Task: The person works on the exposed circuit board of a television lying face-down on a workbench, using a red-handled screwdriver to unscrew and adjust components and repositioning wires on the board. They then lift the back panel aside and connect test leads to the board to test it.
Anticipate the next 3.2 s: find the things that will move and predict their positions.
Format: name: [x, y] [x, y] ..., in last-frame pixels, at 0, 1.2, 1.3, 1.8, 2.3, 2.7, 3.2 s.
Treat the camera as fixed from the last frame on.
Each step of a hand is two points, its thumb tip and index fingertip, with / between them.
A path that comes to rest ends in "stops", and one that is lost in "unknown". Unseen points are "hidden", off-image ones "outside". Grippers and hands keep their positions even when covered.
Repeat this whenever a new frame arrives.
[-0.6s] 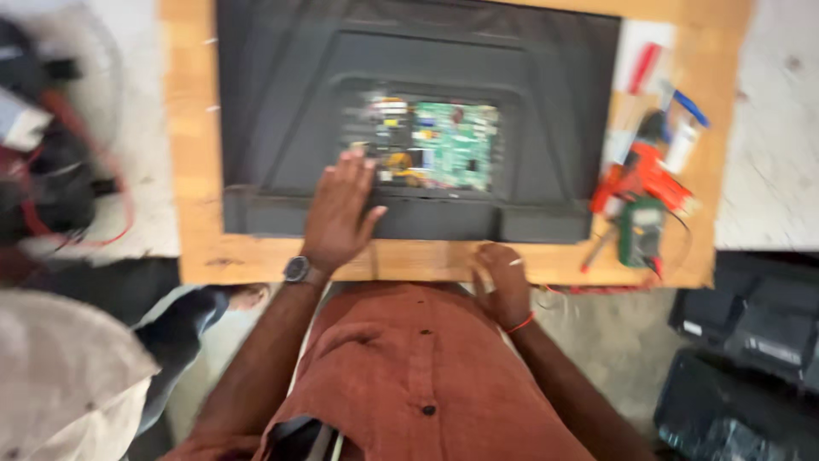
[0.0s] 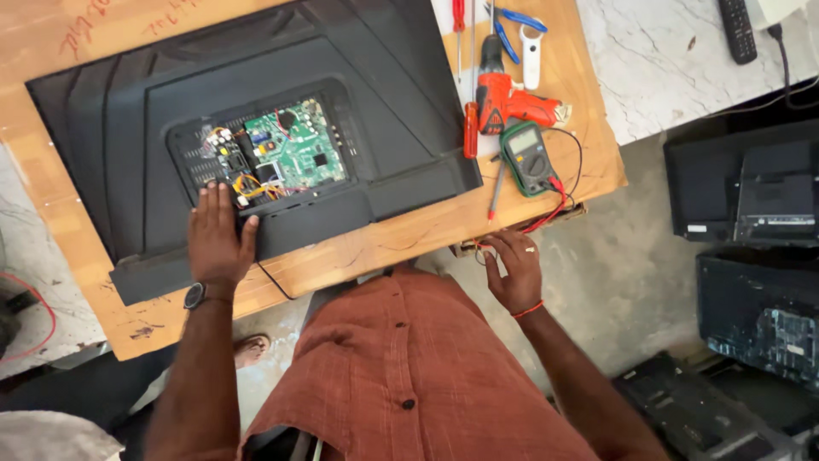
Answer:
black plastic back cover: [6, 327] [6, 327] [6, 327] outside outside outside outside
left hand: [253, 217]/[221, 185] [211, 365]/[164, 368] [149, 367]/[111, 367] outside/[12, 330] outside outside [10, 344]/[4, 340]
right hand: [487, 255]/[490, 239] [366, 210]/[361, 199] [319, 225]/[313, 213] outside outside outside outside

